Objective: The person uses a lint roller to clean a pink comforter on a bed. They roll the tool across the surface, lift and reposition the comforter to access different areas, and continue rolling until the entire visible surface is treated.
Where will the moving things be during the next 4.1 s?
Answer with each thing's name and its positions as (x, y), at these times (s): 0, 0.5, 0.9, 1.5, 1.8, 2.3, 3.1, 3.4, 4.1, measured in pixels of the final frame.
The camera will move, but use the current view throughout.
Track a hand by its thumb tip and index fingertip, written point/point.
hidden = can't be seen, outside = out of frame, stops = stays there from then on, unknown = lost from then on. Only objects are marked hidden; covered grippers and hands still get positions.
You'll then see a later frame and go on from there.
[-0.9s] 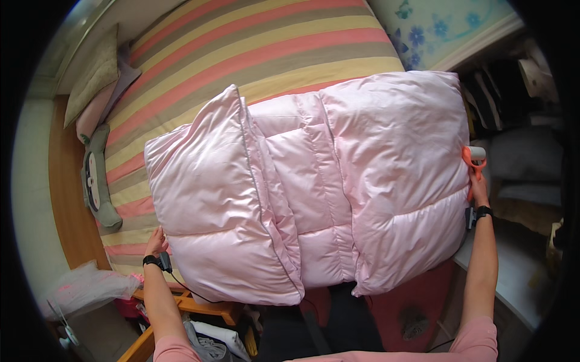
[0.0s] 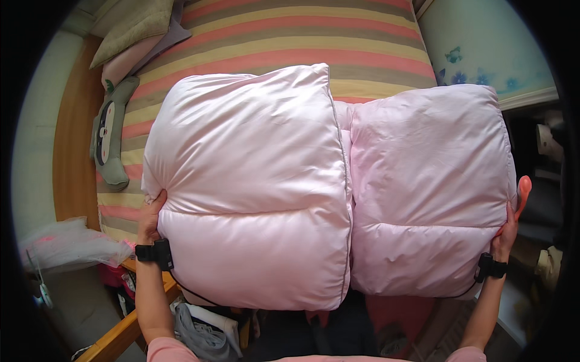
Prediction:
pink comforter: (331, 188) (357, 199) (358, 192) (358, 192) (327, 195) (325, 200) (320, 197) (300, 214) (283, 206)
orange lint roller: (522, 195) (506, 189) (483, 193) (388, 165) (319, 89) (329, 75) (346, 117) (335, 101) (190, 225)
left hand: (164, 190)/(169, 184) (170, 192)/(156, 177) (313, 246)/(283, 215) (348, 296)/(343, 281) (360, 360)/(359, 348) (325, 286)/(317, 281) (321, 298)/(311, 293) (255, 305)/(243, 303) (205, 283)/(219, 276)
right hand: (508, 203)/(505, 194) (499, 191)/(496, 192) (476, 204)/(476, 198) (378, 184)/(377, 191) (308, 115)/(321, 114) (319, 100)/(327, 100) (338, 139)/(340, 138) (334, 126)/(337, 134) (185, 197)/(182, 203)

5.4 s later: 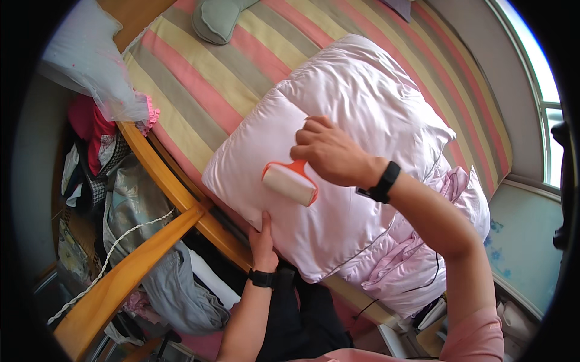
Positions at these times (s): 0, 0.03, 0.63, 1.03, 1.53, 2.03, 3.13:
orange lint roller: (292, 178) (286, 183) (384, 119) (425, 121) (355, 194) (371, 196) (424, 160)
left hand: (257, 211)/(256, 208) (260, 213)/(260, 209) (314, 244)/(299, 222) (328, 266)/(331, 243) (324, 266)/(331, 257) (325, 273)/(335, 263) (330, 274)/(340, 263)
right hand: (333, 139)/(326, 140) (316, 150)/(313, 152) (412, 119)/(402, 113) (442, 120)/(435, 115) (383, 177)/(375, 176) (398, 184)/(393, 182) (422, 188)/(427, 181)

